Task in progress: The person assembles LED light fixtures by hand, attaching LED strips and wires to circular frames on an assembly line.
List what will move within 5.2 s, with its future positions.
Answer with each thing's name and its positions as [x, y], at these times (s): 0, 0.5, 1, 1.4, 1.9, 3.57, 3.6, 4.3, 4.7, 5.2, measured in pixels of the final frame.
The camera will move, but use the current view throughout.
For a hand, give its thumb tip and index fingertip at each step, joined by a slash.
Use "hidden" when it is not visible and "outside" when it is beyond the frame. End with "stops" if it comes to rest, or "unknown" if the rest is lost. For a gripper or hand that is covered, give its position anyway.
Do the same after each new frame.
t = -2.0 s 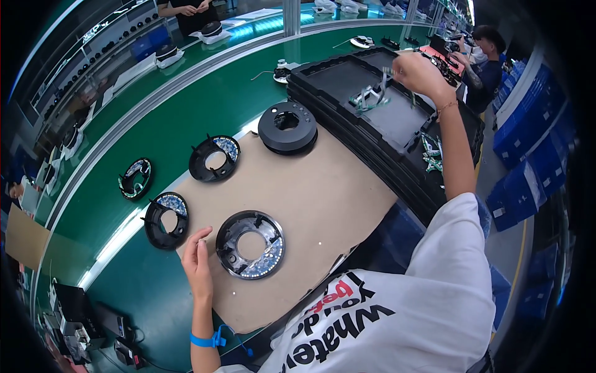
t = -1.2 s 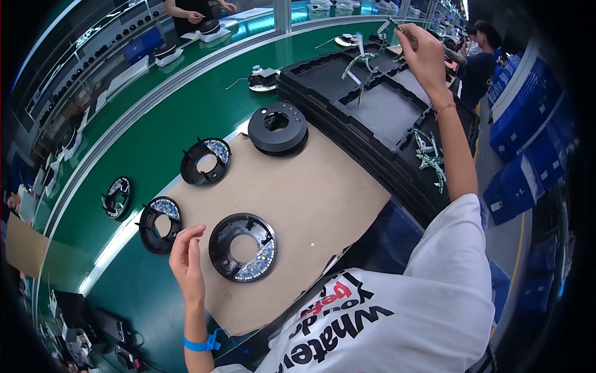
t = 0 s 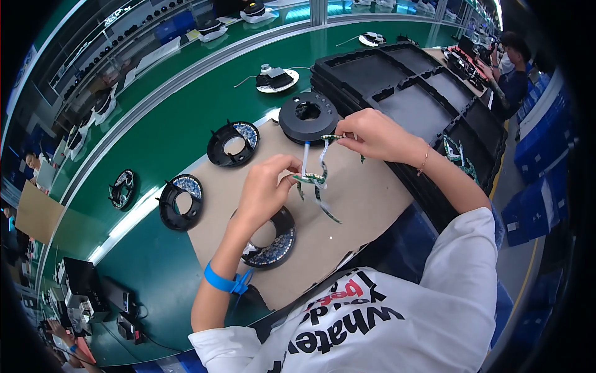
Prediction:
green curved LED strip pair with ribbon cable: [313, 182] [292, 172] [285, 182] [231, 208] [212, 219] [234, 211] [234, 210] [235, 218] stops
green curved LED strip pair with ribbon cable: [335, 139] [323, 157] [352, 174] [339, 159] stops
left hand: [296, 177]/[298, 169] [280, 168]/[277, 149] [274, 182]/[282, 176] [218, 213]/[221, 203] [201, 232]/[204, 221] [216, 230]/[219, 224] [216, 231]/[218, 224] [220, 234]/[220, 229] [219, 249]/[221, 228] [223, 253]/[225, 230]
right hand: [345, 142]/[345, 139] [328, 162]/[331, 155] [338, 158]/[328, 151] [270, 229]/[269, 234] [227, 229]/[219, 216] [245, 207]/[246, 205] [246, 208]/[247, 206] [249, 214]/[250, 211] [265, 217]/[245, 212] [266, 230]/[241, 217]

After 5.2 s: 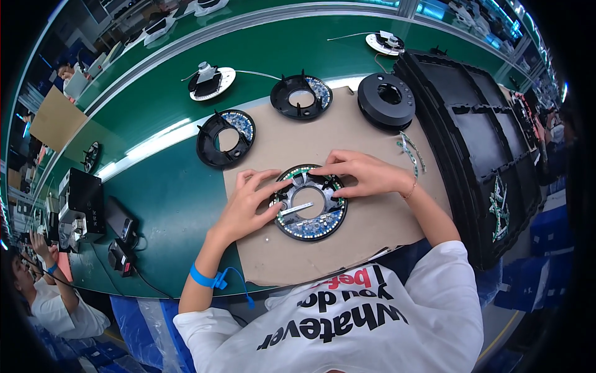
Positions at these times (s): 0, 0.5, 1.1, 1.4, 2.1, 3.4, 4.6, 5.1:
green curved LED strip pair with ribbon cable: [302, 171] [300, 165] [314, 173] [319, 188] [332, 223] stops
left hand: [277, 207]/[290, 182] [275, 200]/[288, 174] [288, 188]/[294, 155] [290, 181]/[292, 164] [273, 217]/[276, 199] [271, 203]/[272, 193] [271, 205]/[271, 195] [276, 203]/[274, 194]
right hand: [336, 196]/[313, 173] [332, 188]/[313, 168] [320, 196]/[311, 193] [306, 193]/[298, 195] [293, 199]/[284, 191] [294, 195]/[293, 190] [292, 199]/[289, 196] [292, 201]/[295, 197]

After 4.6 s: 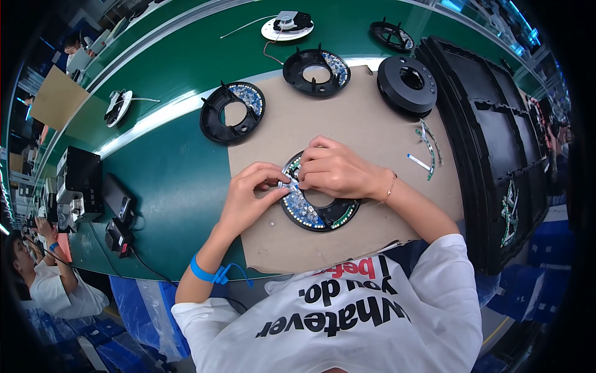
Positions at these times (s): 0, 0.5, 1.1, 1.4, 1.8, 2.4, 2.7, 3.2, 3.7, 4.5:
black ring housing with blue circuit board: [319, 192] [322, 192] [323, 196] [320, 196] outside [154, 52] stops
green curved LED strip pair with ribbon cable: [346, 214] [348, 217] [350, 218] [359, 189] outside [156, 64] stops
green curved LED strip pair with ribbon cable: [428, 146] [428, 146] [428, 146] [428, 146] [428, 146] [428, 146] [428, 146] [428, 146] [440, 146] [366, 157]
black ring housing with blue circuit board: [392, 36] [392, 36] [392, 36] [392, 36] [392, 36] [333, 14] [323, 20] [312, 95] [329, 154] [318, 172]
left hand: [283, 192]/[284, 180] [289, 190]/[287, 179] [296, 187]/[286, 170] [263, 158]/[267, 155] [242, 149]/[259, 153] [243, 150]/[263, 157] [250, 155]/[268, 164] [288, 167]/[291, 140] [302, 162]/[307, 150] [337, 179]/[357, 150]
right hand: [309, 186]/[305, 183] [309, 189]/[312, 185] [314, 187]/[314, 180] [318, 156]/[317, 151] outside [306, 16]/[308, 12] [343, 23]/[338, 22] [358, 109]/[357, 102] [452, 135]/[456, 128] [400, 173]/[405, 155]

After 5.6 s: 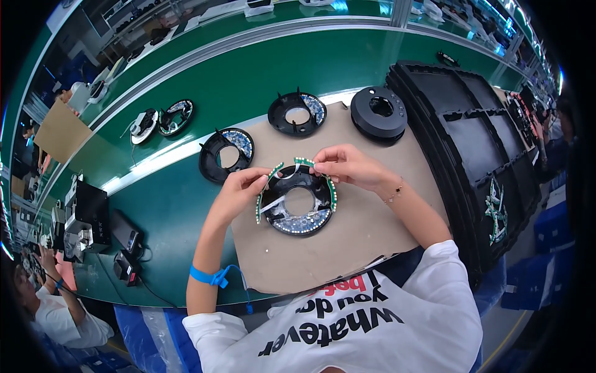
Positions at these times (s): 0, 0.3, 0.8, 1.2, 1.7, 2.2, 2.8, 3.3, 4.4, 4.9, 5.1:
green curved LED strip pair with ribbon cable: [291, 166] [293, 169] [292, 166] [292, 164] [291, 166] [292, 164] [288, 178] [317, 218] [309, 214] stops
black ring housing with blue circuit board: [299, 200] [299, 200] [299, 200] [299, 200] [299, 200] [299, 200] [285, 203] [276, 214] [277, 192] [286, 194] [284, 194]
left hand: [266, 178]/[275, 172] [273, 180]/[276, 172] [266, 189]/[279, 173] [268, 193]/[279, 174] [278, 209]/[280, 175] [279, 203]/[279, 175] [270, 200]/[268, 168] [267, 202]/[268, 184] [267, 226]/[272, 208] [276, 211]/[272, 207] [270, 210]/[266, 208]
right hand: [316, 168]/[312, 172] [313, 171]/[309, 172] [324, 184]/[306, 168] [322, 185]/[305, 169] [320, 181]/[306, 168] [321, 179]/[307, 167] [310, 197]/[297, 182] [282, 207]/[275, 207] [280, 208]/[280, 203] stops

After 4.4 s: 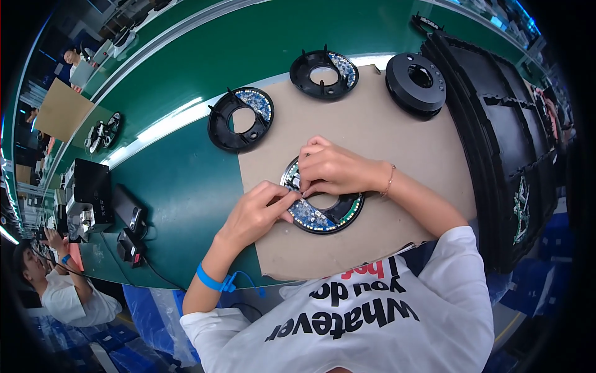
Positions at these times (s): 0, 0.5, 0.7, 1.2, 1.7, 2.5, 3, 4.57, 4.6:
green curved LED strip pair with ribbon cable: [350, 212] [361, 215] [358, 215] [349, 211] [351, 213] [360, 221] [365, 173] [253, 28] [253, 28]
black ring housing with blue circuit board: [321, 194] [326, 196] [324, 196] [320, 193] [321, 195] [326, 199] [314, 173] [269, 8] [269, 8]
black ring housing with blue circuit board: [426, 24] [426, 24] [426, 24] [426, 24] [426, 24] [426, 24] [426, 24] [346, 78] [347, 110]
left hand: [290, 216]/[298, 195] [304, 200]/[298, 194] [295, 197]/[291, 195] [287, 202]/[284, 189] [288, 205]/[285, 189] [300, 198]/[283, 182] [266, 176]/[263, 168] [295, 202]/[286, 164] [305, 214]/[288, 161]
right hand: [308, 196]/[309, 190] [312, 199]/[313, 193] [309, 198]/[310, 191] [308, 192]/[308, 189] [308, 194]/[308, 192] [313, 195]/[319, 192] [306, 129]/[301, 129] [343, 95]/[347, 84] [340, 135]/[341, 122]

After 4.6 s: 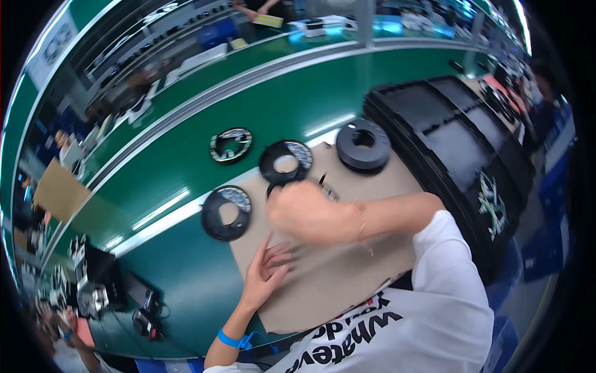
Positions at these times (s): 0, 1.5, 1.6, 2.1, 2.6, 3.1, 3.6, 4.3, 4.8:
black ring housing with blue circuit board: [296, 194] [322, 251] stops
green curved LED strip pair with ribbon cable: hidden [382, 227] [352, 251] [326, 223] [301, 223] [305, 220] [311, 228] stops
left hand: [284, 268]/[266, 237] [325, 244]/[328, 225] [333, 249]/[333, 230] [314, 244]/[312, 237] [293, 236]/[292, 233] [295, 259]/[287, 244] [293, 262]/[292, 244] [305, 262]/[302, 242] [303, 262]/[302, 243]
right hand: [289, 215]/[289, 207] [395, 227]/[388, 214] [366, 251]/[360, 238] [351, 218]/[336, 209] [338, 236]/[327, 221] [339, 222]/[330, 217] [340, 228]/[326, 220] [340, 233]/[327, 223] [333, 234]/[321, 225]

